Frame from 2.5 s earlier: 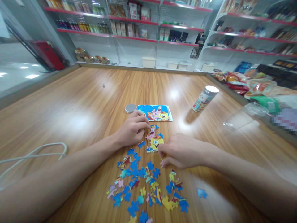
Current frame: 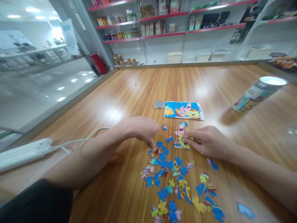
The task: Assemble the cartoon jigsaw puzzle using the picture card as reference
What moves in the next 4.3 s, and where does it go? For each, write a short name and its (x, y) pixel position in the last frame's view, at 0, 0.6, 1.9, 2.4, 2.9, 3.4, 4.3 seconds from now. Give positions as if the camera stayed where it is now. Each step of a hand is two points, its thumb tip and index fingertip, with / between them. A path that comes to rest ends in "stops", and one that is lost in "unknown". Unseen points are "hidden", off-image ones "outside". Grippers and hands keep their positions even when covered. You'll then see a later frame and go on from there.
left hand: (153, 146)/(145, 141) (146, 149)/(143, 145) unknown
right hand: (186, 140)/(186, 142) (185, 140)/(186, 142) (189, 140)/(187, 142) (188, 139)/(187, 140) (188, 140)/(189, 142) (183, 170)/(185, 172) (182, 179)/(182, 179)

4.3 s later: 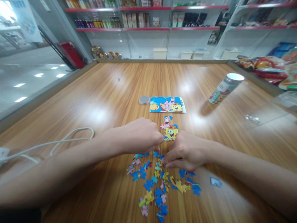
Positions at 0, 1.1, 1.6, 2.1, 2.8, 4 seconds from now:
pink puzzle piece: (164, 198) (164, 198) (164, 198) (164, 198) (164, 198) (161, 185)
left hand: (156, 145)/(150, 144) (153, 155)/(148, 150) (156, 169)/(148, 162) (149, 170)/(145, 165) (152, 169)/(145, 165) (163, 142)/(172, 129)
right hand: (168, 168)/(169, 168) (167, 161)/(159, 163) (174, 170)/(168, 179) (166, 198)/(167, 196) (160, 179)/(163, 178) (164, 182)/(169, 178)

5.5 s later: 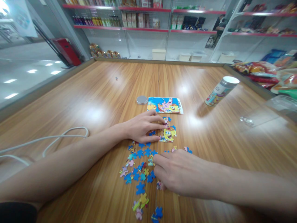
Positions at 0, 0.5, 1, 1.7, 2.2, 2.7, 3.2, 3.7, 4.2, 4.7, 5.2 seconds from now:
pink puzzle piece: (159, 185) (160, 185) (160, 188) (164, 124) (162, 125) stops
left hand: (159, 139)/(170, 129) (158, 125)/(165, 121) (157, 124)/(167, 118) (156, 126)/(164, 127) (156, 126)/(166, 125) (154, 124)/(161, 127) (159, 123)/(159, 122) (158, 128)/(159, 128) (157, 131)/(159, 132) (158, 131)/(160, 132) (156, 131)/(161, 133)
right hand: (160, 179)/(164, 177) (163, 180)/(164, 180) (166, 187)/(163, 188) (169, 123)/(165, 123) (166, 127)/(165, 125) (167, 126)/(168, 129) (166, 126)/(168, 130) (167, 126)/(169, 130) (167, 127)/(169, 130) (167, 127)/(168, 130) (171, 126)/(165, 125)

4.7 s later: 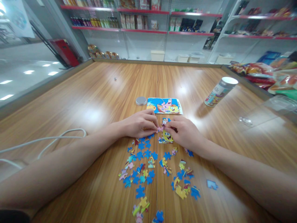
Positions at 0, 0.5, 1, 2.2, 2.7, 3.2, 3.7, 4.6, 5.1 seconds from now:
left hand: (157, 132)/(159, 133) (156, 132)/(161, 134) (155, 135)/(159, 135) (160, 143)/(161, 135) (158, 147)/(167, 127) (159, 147)/(170, 123) (159, 146)/(171, 120) (158, 146)/(170, 124) (159, 143)/(168, 125)
right hand: (166, 127)/(168, 131) (170, 127)/(164, 125) (168, 134)/(165, 119) (172, 140)/(169, 125) (172, 140)/(169, 126) (171, 140)/(169, 124) (173, 140)/(170, 124) (174, 140)/(169, 124) (175, 140)/(166, 123)

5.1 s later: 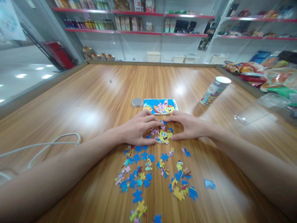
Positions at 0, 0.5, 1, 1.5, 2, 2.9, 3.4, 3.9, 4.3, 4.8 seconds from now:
left hand: (156, 144)/(165, 126) (155, 144)/(164, 127) (154, 143)/(164, 127) (156, 142)/(164, 128) (156, 144)/(166, 134) (158, 145)/(164, 139) (158, 144)/(162, 139) (159, 142)/(161, 139) (159, 141)/(161, 138) (157, 140)/(160, 136)
right hand: (172, 140)/(163, 123) (172, 141)/(162, 122) (168, 133)/(164, 129) (167, 134)/(163, 134) (170, 133)/(168, 133) (165, 127)/(161, 125) (165, 129)/(163, 128) (163, 128)/(165, 131) stops

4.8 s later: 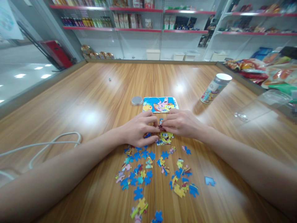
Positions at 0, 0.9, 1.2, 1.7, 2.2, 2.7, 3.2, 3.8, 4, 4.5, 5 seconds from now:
left hand: (157, 138)/(161, 134) (156, 138)/(164, 134) (155, 138)/(163, 133) (155, 139)/(165, 134) (156, 140)/(165, 134) (155, 140)/(165, 134) (154, 132)/(155, 128) (157, 129)/(156, 128) (157, 129)/(156, 129) (158, 130)/(159, 131) (159, 131)/(156, 132)
right hand: (164, 127)/(165, 129) (171, 121)/(169, 122) (169, 122)/(168, 122) (168, 122)/(167, 121) (167, 121)/(168, 120) (168, 120)/(167, 118) (169, 125)/(164, 123) (165, 131)/(163, 132) stops

